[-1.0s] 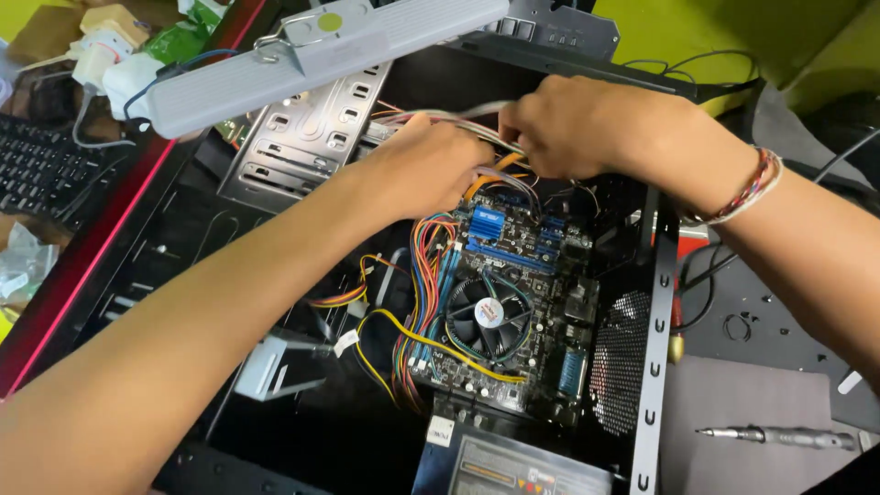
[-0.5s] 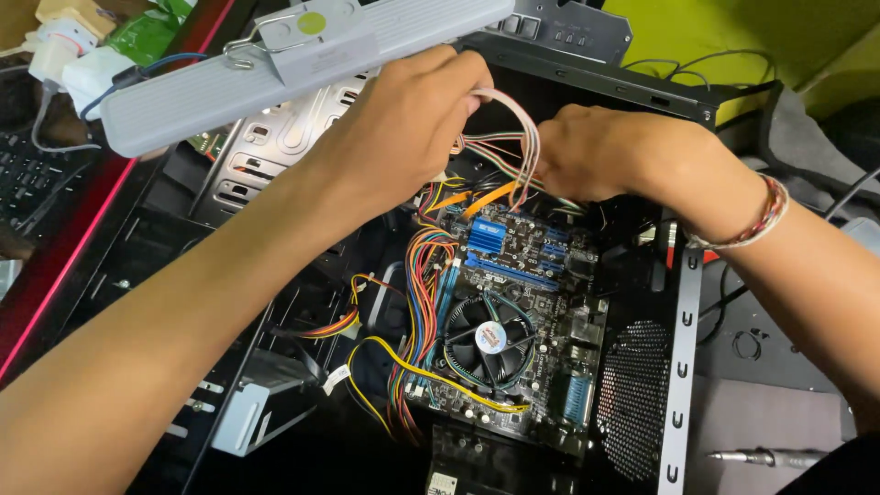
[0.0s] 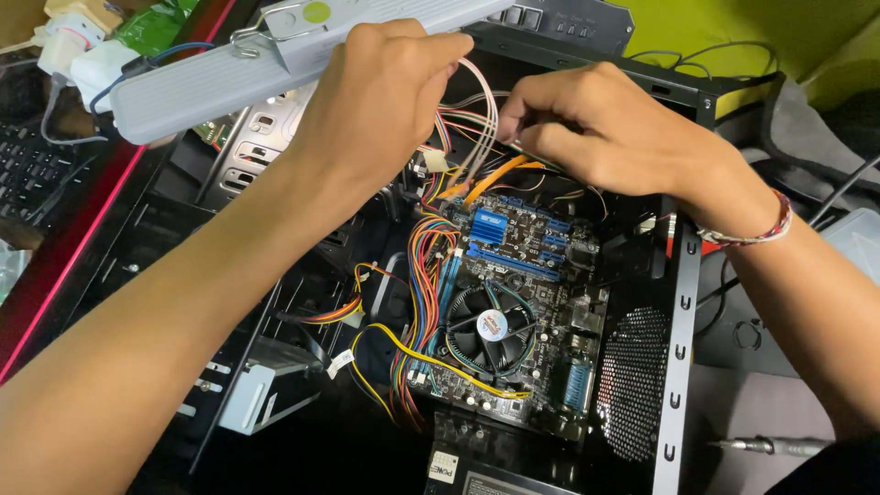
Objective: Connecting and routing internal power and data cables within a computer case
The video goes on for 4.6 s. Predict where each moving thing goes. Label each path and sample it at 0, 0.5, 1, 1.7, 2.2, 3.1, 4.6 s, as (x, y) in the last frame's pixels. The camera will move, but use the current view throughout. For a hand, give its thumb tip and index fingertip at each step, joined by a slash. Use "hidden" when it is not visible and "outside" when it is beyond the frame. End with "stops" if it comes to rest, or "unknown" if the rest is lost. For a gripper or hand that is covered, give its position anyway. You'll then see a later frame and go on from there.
white multicolored ribbon cable bundle: (484, 89) (505, 42) (527, 63) (514, 102) (506, 92) (534, 125) (535, 117)
left hand: (439, 63)/(454, 68) (475, 85)/(464, 75) (441, 143)/(435, 155) (450, 157)/(487, 153) (438, 265)/(462, 214) (595, 225)/(610, 191) (553, 227)/(563, 227)
right hand: (534, 136)/(508, 141) (540, 66)/(550, 86) (549, 60)/(548, 77) (552, 105)/(540, 107) (543, 116)/(554, 122) (549, 139)/(555, 151) (561, 133)/(561, 140)

